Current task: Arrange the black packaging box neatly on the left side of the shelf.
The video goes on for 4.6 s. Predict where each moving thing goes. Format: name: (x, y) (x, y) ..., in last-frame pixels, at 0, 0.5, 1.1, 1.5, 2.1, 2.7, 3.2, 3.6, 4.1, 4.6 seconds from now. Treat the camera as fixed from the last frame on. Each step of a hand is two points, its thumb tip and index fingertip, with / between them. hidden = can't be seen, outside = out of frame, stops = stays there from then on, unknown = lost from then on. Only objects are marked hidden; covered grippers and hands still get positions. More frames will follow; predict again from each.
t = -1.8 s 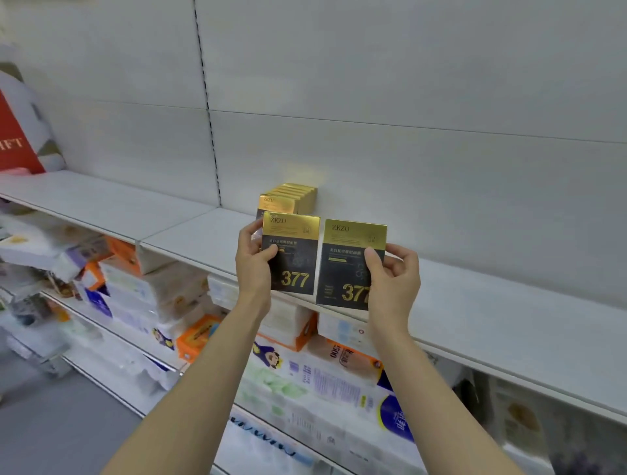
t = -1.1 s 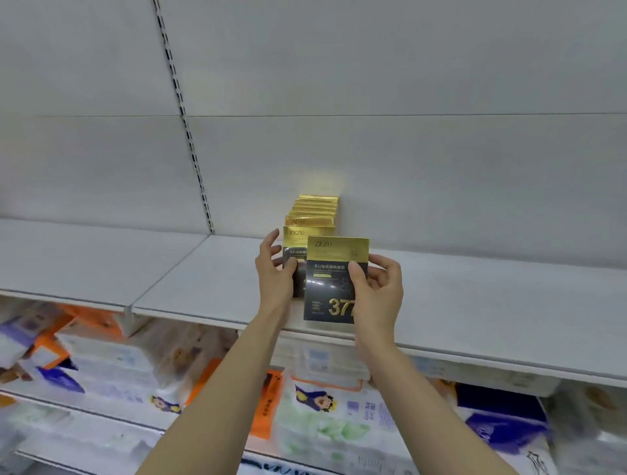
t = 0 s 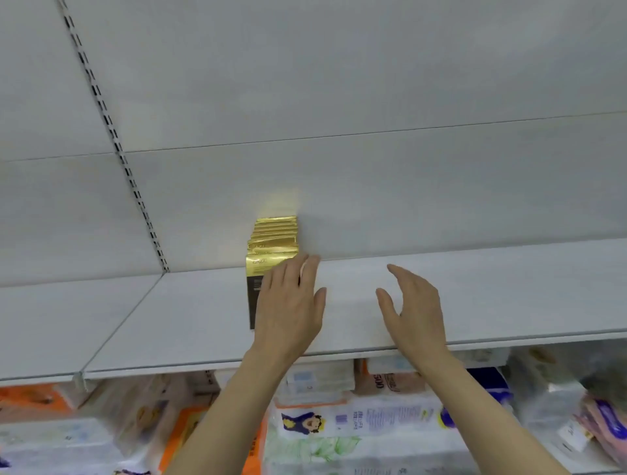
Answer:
black and gold 377 box: hidden outside outside outside outside outside outside outside outside (556, 277)
left hand: (320, 289)/(313, 260) (523, 308)/(521, 287) outside outside outside outside outside outside outside (544, 286)/(526, 255)
right hand: (382, 287)/(390, 266) outside outside outside outside outside outside outside outside outside

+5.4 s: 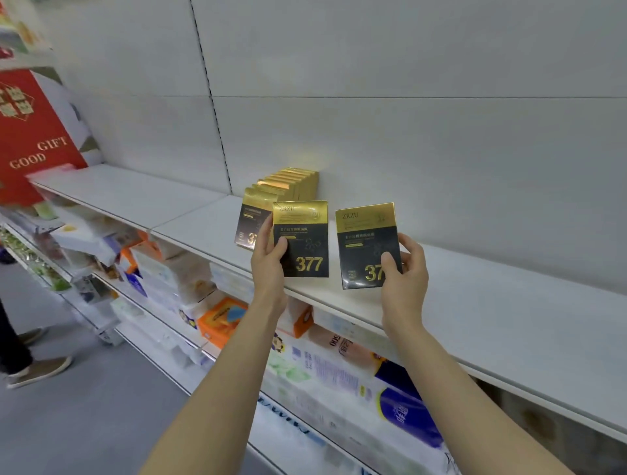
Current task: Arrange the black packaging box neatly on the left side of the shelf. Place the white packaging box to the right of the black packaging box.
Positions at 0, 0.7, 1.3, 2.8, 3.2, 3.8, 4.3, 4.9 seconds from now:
black and gold 377 box: (301, 239) (245, 226) hidden hidden hidden hidden hidden hidden
black and gold 377 box: (368, 246) (278, 239) (247, 227) stops
left hand: (282, 242)/(274, 217) (237, 219)/(237, 199) (239, 220)/(248, 204) (433, 318)/(446, 295) outside unknown
right hand: (388, 255)/(396, 233) (296, 250)/(306, 231) (261, 234)/(272, 224) (488, 353)/(518, 339) outside unknown

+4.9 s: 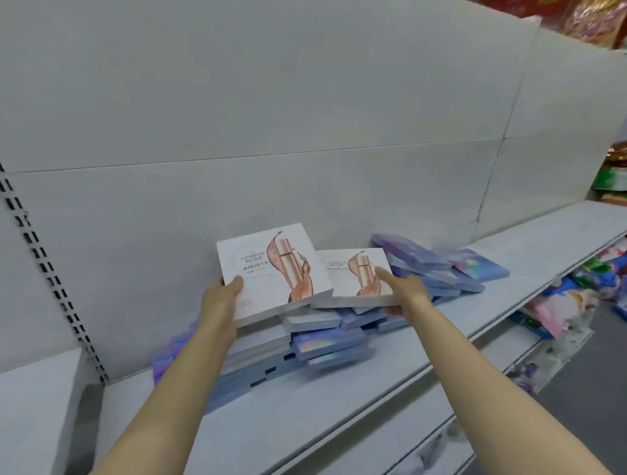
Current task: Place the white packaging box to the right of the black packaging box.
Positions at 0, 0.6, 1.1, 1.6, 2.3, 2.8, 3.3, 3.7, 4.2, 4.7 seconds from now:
white Marubi box with rose-gold bottle picture: (274, 272) (169, 281) outside hidden hidden hidden hidden hidden hidden hidden
white Marubi box with rose-gold bottle picture: (355, 276) (308, 275) outside outside hidden hidden hidden hidden hidden hidden
left hand: (242, 280)/(242, 275) (97, 303)/(68, 265) outside unknown
right hand: (375, 267)/(387, 278) (345, 302)/(354, 282) (22, 470)/(66, 409) outside outside unknown

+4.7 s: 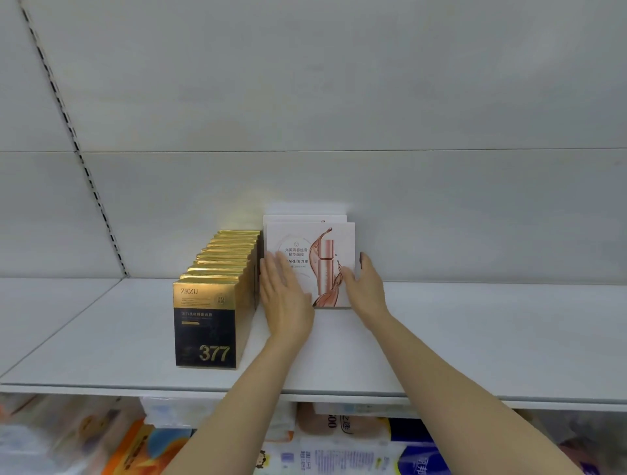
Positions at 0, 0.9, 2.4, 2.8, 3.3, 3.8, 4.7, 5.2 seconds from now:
left hand: (306, 289)/(272, 252) (305, 248)/(271, 216) outside outside outside outside outside outside
right hand: (345, 267)/(354, 256) (343, 280)/(354, 253) outside outside outside outside outside outside

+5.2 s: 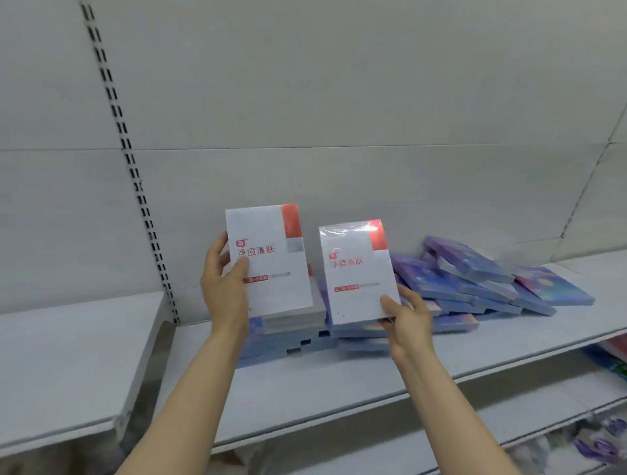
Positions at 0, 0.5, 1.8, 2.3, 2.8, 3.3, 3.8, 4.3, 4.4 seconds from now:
white box with red corner and red lettering: (269, 260) (93, 311) outside outside outside outside outside outside outside
white box with red corner and red lettering: (359, 271) (221, 290) outside outside outside outside stops
left hand: (244, 262)/(229, 233) (38, 315)/(13, 282) outside outside outside outside outside outside outside
right hand: (381, 298)/(390, 286) (245, 328)/(262, 308) outside outside outside outside outside outside outside

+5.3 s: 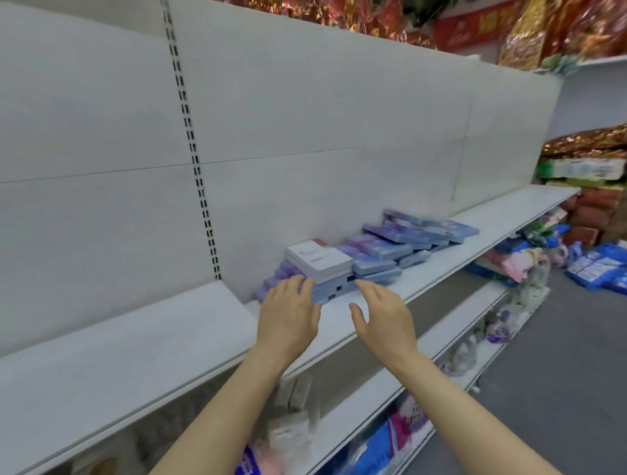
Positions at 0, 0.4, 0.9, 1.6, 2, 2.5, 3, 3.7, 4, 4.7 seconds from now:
white box with red corner and red lettering: hidden (411, 223) (411, 223) (412, 220) (402, 218) (406, 220) (411, 217) (417, 207) (422, 207) (432, 213)
white box with red corner and red lettering: hidden hidden (431, 223) (431, 223) (431, 223) (431, 223) (431, 223) (431, 223) (434, 220) (468, 227)
left hand: (315, 306)/(309, 290) (375, 261)/(372, 251) (399, 228)/(398, 227) (393, 235)/(400, 228) (389, 224)/(396, 222) (386, 229)/(388, 220) (407, 222)/(404, 222) (401, 210)/(401, 209) (405, 211)/(407, 209) (414, 215)/(416, 214)
right hand: (354, 307)/(360, 285) (417, 268)/(423, 251) (434, 242)/(437, 231) (416, 228)/(417, 220) (410, 227)/(414, 220) (420, 229)/(416, 221) (418, 230)/(416, 226) (446, 221)/(442, 219) (438, 232)/(432, 230) (470, 231)/(473, 230)

